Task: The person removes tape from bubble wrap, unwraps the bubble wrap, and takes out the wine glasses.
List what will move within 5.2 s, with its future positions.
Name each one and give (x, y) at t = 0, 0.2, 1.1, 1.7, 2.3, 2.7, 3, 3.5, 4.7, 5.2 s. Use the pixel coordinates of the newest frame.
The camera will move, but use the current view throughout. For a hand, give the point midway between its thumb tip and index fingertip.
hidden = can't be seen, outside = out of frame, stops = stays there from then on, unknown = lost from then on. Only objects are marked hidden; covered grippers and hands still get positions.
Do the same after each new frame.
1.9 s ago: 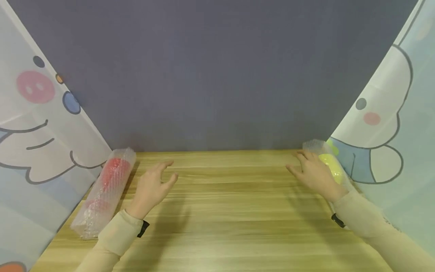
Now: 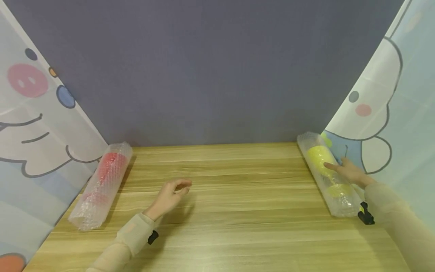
yellow plastic wine glass: (325, 166) (325, 166) (321, 165) (306, 165) (283, 166) (271, 167) (269, 167) (269, 168) (258, 169) (245, 171)
clear bubble wrap sheet: (329, 176) (329, 176) (324, 175) (309, 175) (287, 177) (276, 178) (274, 178) (275, 179) (263, 181) (248, 184)
left hand: (188, 188) (187, 189) (187, 192) (192, 190) (195, 192) (199, 191) (220, 184) (247, 170) (263, 171) (246, 176)
right hand: (339, 161) (336, 164) (331, 164) (313, 166) (289, 165) (277, 165) (274, 166) (293, 166) (270, 169) (255, 173)

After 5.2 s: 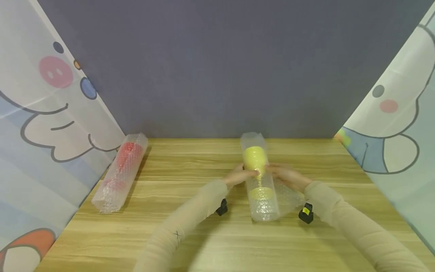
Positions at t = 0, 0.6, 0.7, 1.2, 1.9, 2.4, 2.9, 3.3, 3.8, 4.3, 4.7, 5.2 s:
yellow plastic wine glass: (257, 166) (243, 168) (242, 168) (242, 170) (237, 169) (235, 169) (235, 170) (236, 170) stops
clear bubble wrap sheet: (260, 179) (247, 180) (246, 180) (245, 182) (241, 181) (237, 182) (237, 182) (238, 183) stops
left hand: (258, 171) (239, 173) (237, 174) (237, 177) (231, 164) (231, 160) (231, 162) (232, 162) (234, 157) unknown
right hand: (268, 169) (254, 169) (252, 169) (253, 170) (251, 170) (246, 171) (244, 172) (246, 173) (247, 170) (249, 166) (249, 158) (237, 157)

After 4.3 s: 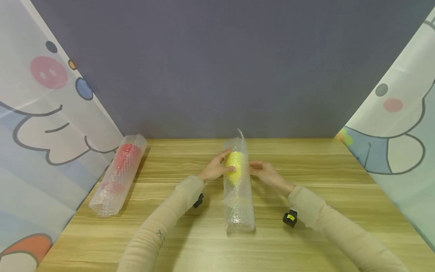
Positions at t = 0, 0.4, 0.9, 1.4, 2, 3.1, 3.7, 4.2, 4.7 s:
right hand: (250, 168) (249, 159) (237, 159) (237, 160) (237, 161) (239, 158) (237, 158) stops

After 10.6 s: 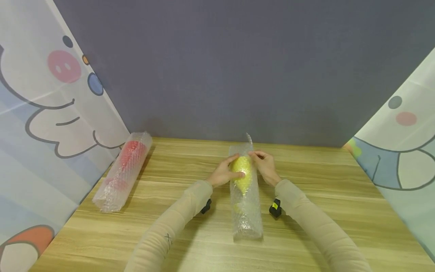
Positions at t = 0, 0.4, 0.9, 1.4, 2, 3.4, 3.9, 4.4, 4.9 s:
clear bubble wrap sheet: (245, 192) (246, 192) (247, 192) (250, 192) (257, 194) (260, 196) stops
strip of clear tape: (249, 154) (250, 155) (254, 155) (261, 157) (277, 165) (285, 173) hidden hidden hidden
right hand: (250, 154) (251, 154) (254, 155) (264, 156) (281, 164) (297, 160) (268, 176) (269, 188) (271, 192)

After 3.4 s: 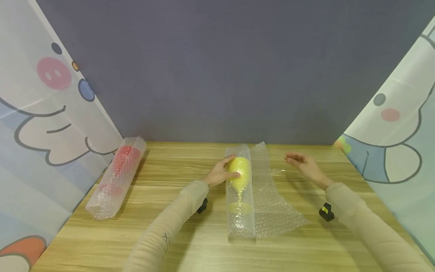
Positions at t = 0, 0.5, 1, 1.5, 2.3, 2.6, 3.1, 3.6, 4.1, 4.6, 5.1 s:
yellow plastic wine glass: (239, 178) (239, 178) (240, 178) (238, 178) (236, 176) (235, 176) (237, 177) (237, 176) (231, 177) stops
left hand: (239, 166) (240, 166) (239, 166) (235, 166) (227, 167) (224, 171) (241, 174) (252, 224) (242, 219) (237, 213) (234, 210)
right hand: (289, 159) (262, 175) (264, 187) (266, 191) (271, 191) stops

